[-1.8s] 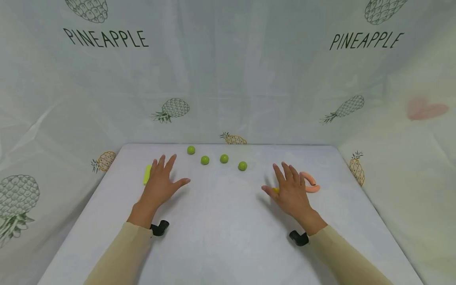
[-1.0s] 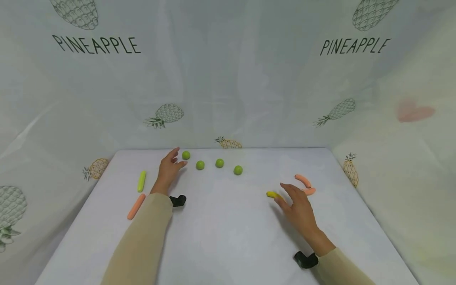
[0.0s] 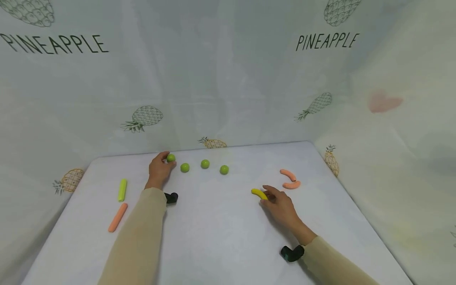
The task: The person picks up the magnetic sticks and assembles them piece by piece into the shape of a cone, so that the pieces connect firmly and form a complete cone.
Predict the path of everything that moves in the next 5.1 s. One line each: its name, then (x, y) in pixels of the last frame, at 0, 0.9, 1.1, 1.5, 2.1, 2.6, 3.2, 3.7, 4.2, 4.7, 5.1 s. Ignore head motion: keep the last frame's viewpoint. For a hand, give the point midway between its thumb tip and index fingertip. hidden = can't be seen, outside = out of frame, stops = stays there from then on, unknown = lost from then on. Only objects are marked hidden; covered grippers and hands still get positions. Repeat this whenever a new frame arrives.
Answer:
green magnetic ball: (171, 158) (168, 164) (172, 166) (196, 183) (214, 195) (218, 197) (218, 198) (221, 197) (222, 198) (225, 200) (225, 201)
yellow curved magnetic stick: (260, 193) (260, 193) (259, 193) (259, 193) (241, 191) (231, 196) (229, 199) (219, 214) (218, 211) stops
left hand: (169, 158) (167, 164) (172, 167) (197, 185) (216, 197) (220, 198) (221, 199) (220, 200) (221, 214) stops
right hand: (264, 196) (260, 196) (260, 195) (260, 194) (242, 194) (232, 197) (231, 202) (226, 212) (233, 206) (276, 185) (298, 184)

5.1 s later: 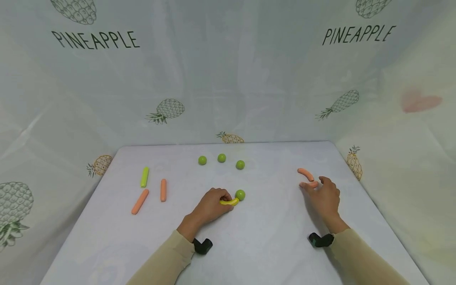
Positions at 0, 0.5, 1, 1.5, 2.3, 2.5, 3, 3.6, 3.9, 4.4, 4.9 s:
pink curved magnetic stick: (311, 185) (303, 187) (291, 188) (286, 189) (274, 192) (274, 191) (274, 187) (258, 181) (250, 183) (247, 184) (244, 183)
right hand: (316, 184) (309, 189) (294, 193) (290, 190) (277, 190) (275, 192) (273, 189) (260, 179) (252, 180) (249, 184) (247, 184)

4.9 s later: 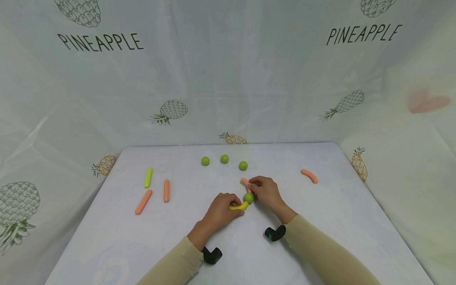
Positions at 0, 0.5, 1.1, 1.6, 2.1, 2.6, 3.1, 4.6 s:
green magnetic ball: (205, 161) (205, 161) (205, 161) (205, 161) (206, 160) (209, 162) (219, 170) (235, 183)
left hand: (243, 212) (244, 210) (207, 173) (205, 159) (206, 160) (210, 163) (221, 172) (236, 185)
right hand: (250, 185) (248, 198) (252, 200) stops

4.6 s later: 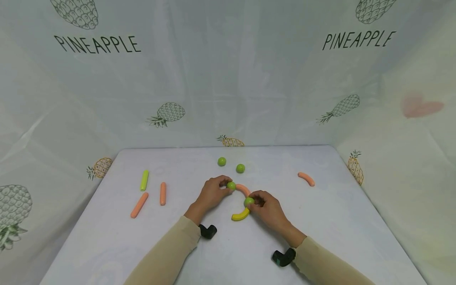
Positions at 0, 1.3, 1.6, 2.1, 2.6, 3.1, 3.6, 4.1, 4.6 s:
green magnetic ball: (249, 203) (243, 209) (243, 209) (238, 213) (229, 213) (229, 210) hidden hidden hidden
green magnetic ball: (232, 186) (234, 187) (234, 187) (241, 190) (243, 193) (243, 194) (242, 203) (242, 203) (241, 208)
yellow curved magnetic stick: (241, 215) (231, 219) (232, 217) (225, 214) (219, 209) (218, 197) (217, 186) (215, 187) (220, 185)
pink curved magnetic stick: (244, 189) (244, 193) (244, 194) (246, 199) (244, 203) (242, 206) (230, 210) stops
left hand: (233, 188) (232, 196) (235, 217) (228, 220) (228, 212) (240, 214) (225, 210) (239, 213) (236, 214)
right hand: (250, 204) (244, 211) (243, 211) (240, 216) (238, 219) (256, 207) (269, 201) (276, 197) (288, 189)

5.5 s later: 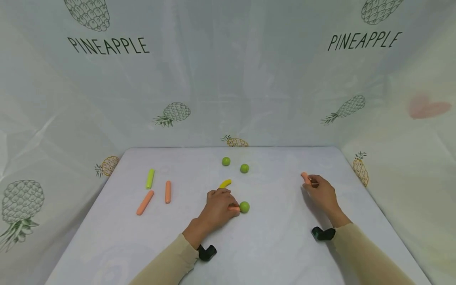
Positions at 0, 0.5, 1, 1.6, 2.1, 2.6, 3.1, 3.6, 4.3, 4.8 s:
yellow curved magnetic stick: (224, 184) (225, 184) (225, 184) (225, 184) (224, 184) (225, 184) (224, 186) (221, 194) (220, 195) (221, 200)
pink curved magnetic stick: (234, 209) (234, 208) (234, 209) (233, 209) (234, 208) (234, 209) (235, 210) (242, 215) (243, 216) (239, 217)
pink curved magnetic stick: (306, 178) (303, 179) (303, 178) (300, 177) (277, 183) (257, 192) (253, 194) (249, 192) stops
left hand: (240, 213) (240, 212) (240, 213) (239, 213) (239, 213) (240, 213) (241, 214) (248, 218) (245, 215) (223, 182)
right hand: (311, 181) (307, 177) (304, 179) (302, 175) (279, 180) (258, 191) (253, 193) (252, 194) (253, 197) (250, 208)

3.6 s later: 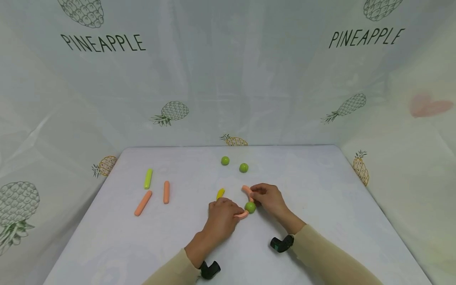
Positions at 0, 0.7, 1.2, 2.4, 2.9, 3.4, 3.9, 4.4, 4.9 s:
green magnetic ball: (225, 161) (225, 161) (225, 161) (226, 160) (228, 164) (225, 166) (228, 181) (228, 188) (230, 190)
yellow curved magnetic stick: (220, 194) (219, 196) (220, 200) (220, 200) (220, 200) (220, 200) (220, 200) (220, 200) (221, 206)
left hand: (247, 219) (245, 216) (223, 182) (227, 160) (228, 163) (227, 168) (230, 184) (231, 191) (232, 193)
right hand: (252, 194) (253, 197) (249, 209) stops

